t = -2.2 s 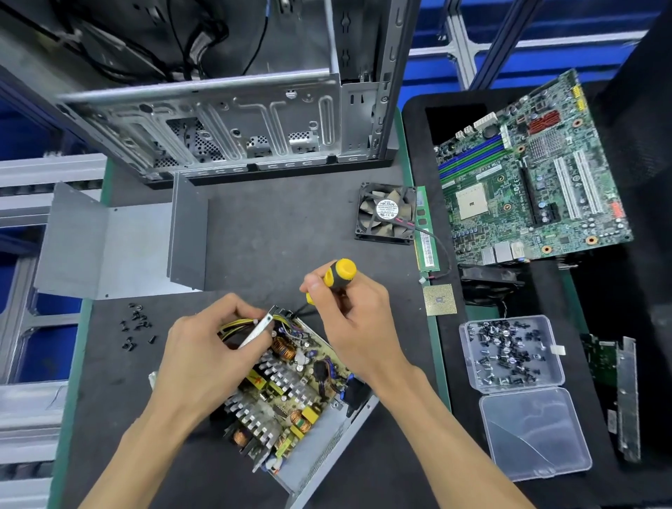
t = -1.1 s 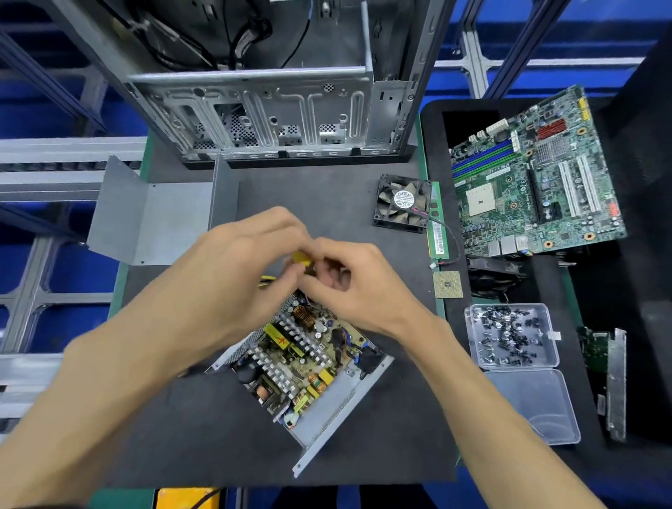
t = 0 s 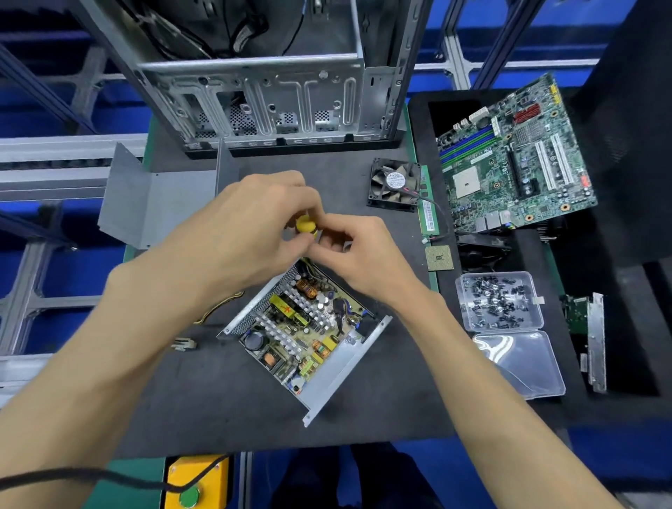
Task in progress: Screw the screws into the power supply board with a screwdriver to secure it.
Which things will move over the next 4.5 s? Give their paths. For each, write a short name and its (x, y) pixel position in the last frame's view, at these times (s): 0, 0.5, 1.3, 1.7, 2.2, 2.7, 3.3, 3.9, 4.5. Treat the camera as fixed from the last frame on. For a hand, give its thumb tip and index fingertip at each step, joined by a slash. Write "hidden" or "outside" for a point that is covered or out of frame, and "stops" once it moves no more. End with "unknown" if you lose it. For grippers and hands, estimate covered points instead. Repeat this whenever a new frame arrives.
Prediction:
yellow and black screwdriver: (304, 226) (308, 228) (364, 216) (407, 240) (399, 263) (405, 257) (433, 234) (437, 231) (454, 238)
open power supply unit with cables: (302, 331) (302, 331) (302, 331) (302, 332) (316, 318) (329, 318) (320, 312) (322, 314) (325, 317)
left hand: (317, 236)/(320, 220) (318, 237)/(322, 222) (284, 240)/(269, 224) (285, 277)/(257, 265) (272, 279)/(263, 264) (338, 263)/(349, 258) (363, 267)/(371, 252) (347, 256)/(356, 250) (360, 272)/(355, 264)
right hand: (300, 240)/(300, 241) (300, 244)/(304, 249) (351, 201)/(351, 229) (388, 232)/(405, 262) (366, 271)/(397, 282) (366, 265)/(403, 275) (426, 215)/(410, 243) (445, 206)/(426, 226) (465, 212)/(442, 231)

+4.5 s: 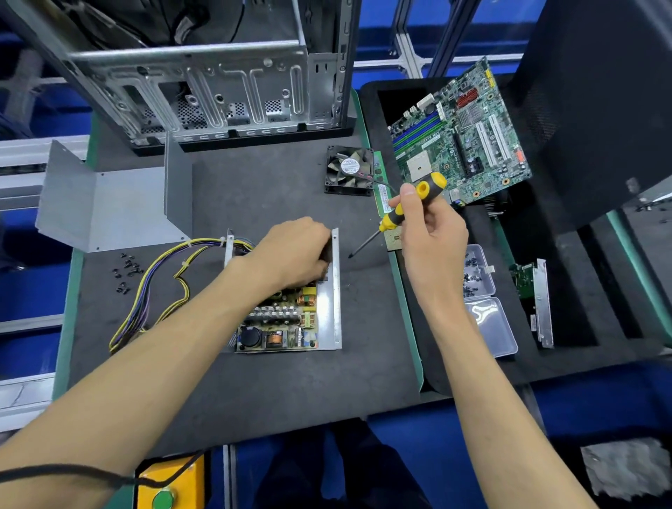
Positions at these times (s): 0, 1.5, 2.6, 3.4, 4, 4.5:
yellow and black screwdriver: (400, 211) (568, 253) (526, 227) (413, 201) (410, 205) (367, 229)
small screw: hidden hidden hidden hidden (325, 247) (310, 269)
left hand: (320, 256)/(315, 250) (471, 267)/(470, 271) (462, 218)/(468, 221) (332, 205)/(333, 205) (299, 226)/(300, 223) (314, 259)/(301, 250)
right hand: (407, 185)/(389, 206) (590, 227)/(555, 252) (551, 212)/(523, 220) (436, 185)/(407, 195) (431, 176)/(402, 197) (369, 209)/(357, 221)

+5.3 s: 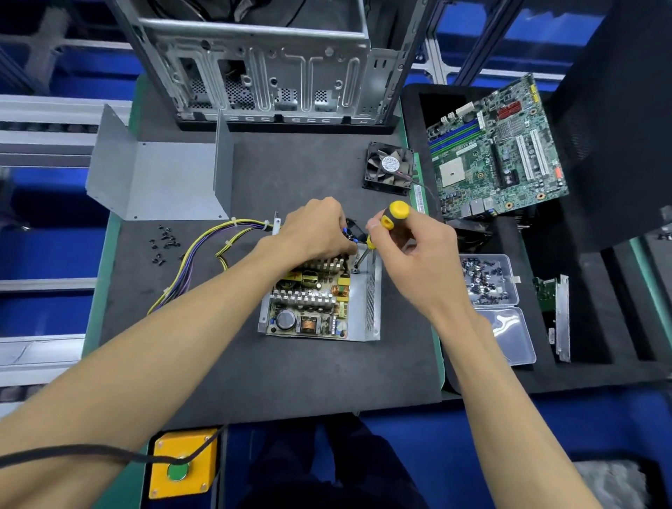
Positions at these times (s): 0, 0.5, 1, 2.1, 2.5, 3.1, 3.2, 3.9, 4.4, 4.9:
yellow and black screwdriver: (385, 224) (393, 220) (392, 224) (384, 229) (381, 228) (378, 229) (376, 229) (367, 226) (376, 228) (376, 225)
left hand: (359, 247)/(339, 241) (359, 247)/(337, 246) (356, 248)/(339, 250) (364, 242)/(340, 247) (360, 240)/(339, 246) (356, 238)/(341, 244) (355, 238)/(343, 244) (375, 237)/(375, 228) (390, 242)/(386, 210) (396, 239)/(390, 215)
right hand: (375, 221)/(381, 237) (383, 217)/(384, 232) (383, 221)/(386, 237) (374, 226)/(380, 242) (371, 226)/(378, 244) (366, 229)/(374, 244) (365, 230)/(370, 243) (338, 247)/(358, 245) (357, 247)/(375, 257) (360, 247)/(373, 259)

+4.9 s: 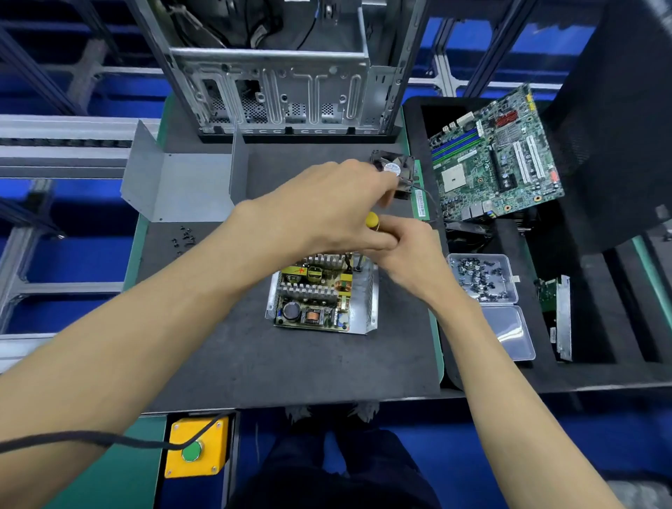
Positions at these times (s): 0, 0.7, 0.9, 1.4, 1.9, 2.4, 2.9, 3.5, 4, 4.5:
yellow and black screwdriver: (372, 221) (363, 218) (364, 218) (370, 221) (371, 222) (383, 234) (434, 211) (411, 236) (415, 249) (413, 253)
left hand: (388, 233)/(383, 212) (382, 228)/(373, 205) (361, 230)/(371, 227) (382, 231)/(376, 220) (383, 229)/(377, 217) (399, 214)/(392, 212) (368, 257)/(361, 235) (363, 256)/(363, 240) (370, 251)/(359, 243) (374, 250)/(365, 235)
right hand: (358, 242)/(370, 253) (349, 243)/(363, 252) (348, 241)/(369, 254) (357, 243)/(371, 258) (354, 244)/(376, 259) (358, 233)/(373, 256) (404, 199)/(416, 234) (368, 246)/(399, 247) (382, 243)/(411, 255) (380, 241)/(382, 253)

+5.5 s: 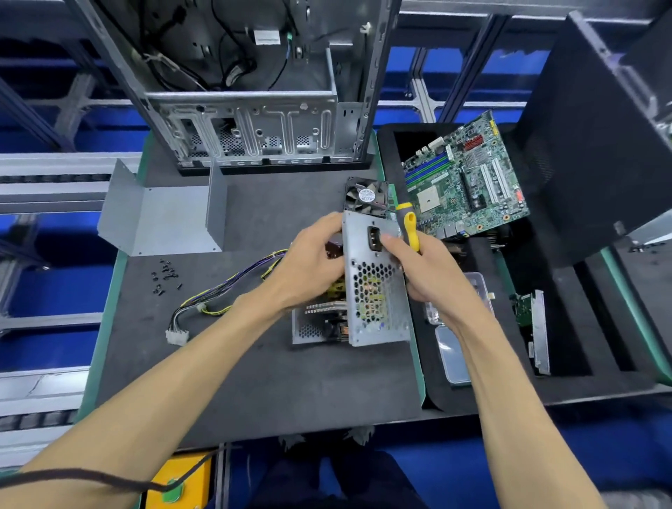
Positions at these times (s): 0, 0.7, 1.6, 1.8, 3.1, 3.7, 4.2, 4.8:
yellow and black screwdriver: (411, 231) (389, 230) (392, 228) (386, 229) (443, 258) (416, 229) (554, 280) (566, 300)
open power supply unit with cables: (362, 283) (342, 273) (342, 271) (337, 272) (332, 275) (353, 277) stops
left hand: (361, 251)/(369, 226) (335, 244)/(346, 221) (310, 201)/(328, 223) (335, 215)/(320, 225) (329, 222)/(337, 186) (384, 222)/(393, 197) (452, 291)/(463, 290) (464, 281)/(466, 286)
right hand: (384, 235)/(402, 255) (362, 225)/(366, 244) (363, 227)/(351, 241) (363, 226)/(353, 243) (423, 244)/(419, 260) (394, 228)/(394, 243) (579, 250)/(548, 278) (594, 281)/(572, 297)

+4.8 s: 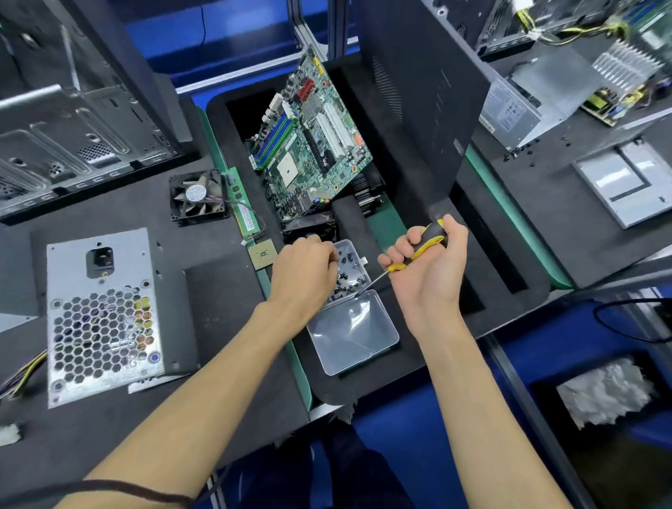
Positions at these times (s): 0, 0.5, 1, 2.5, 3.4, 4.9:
yellow and black screwdriver: (417, 250) (420, 239) (356, 221) (212, 220) (205, 231) (191, 222)
open power supply unit with cables: (110, 317) (110, 317) (110, 317) (110, 317) (110, 317) (138, 314)
small screw: hidden hidden (270, 241) (122, 259) (101, 272) (110, 263)
left hand: (329, 256)/(336, 259) (335, 249)/(339, 255) (262, 249)/(268, 246) (115, 273)/(113, 261) (94, 283)/(103, 283) (103, 290)/(113, 262)
right hand: (442, 219)/(418, 247) (447, 208)/(424, 233) (401, 195)/(387, 212) (261, 174)/(247, 211) (261, 186)/(233, 226) (238, 177)/(211, 209)

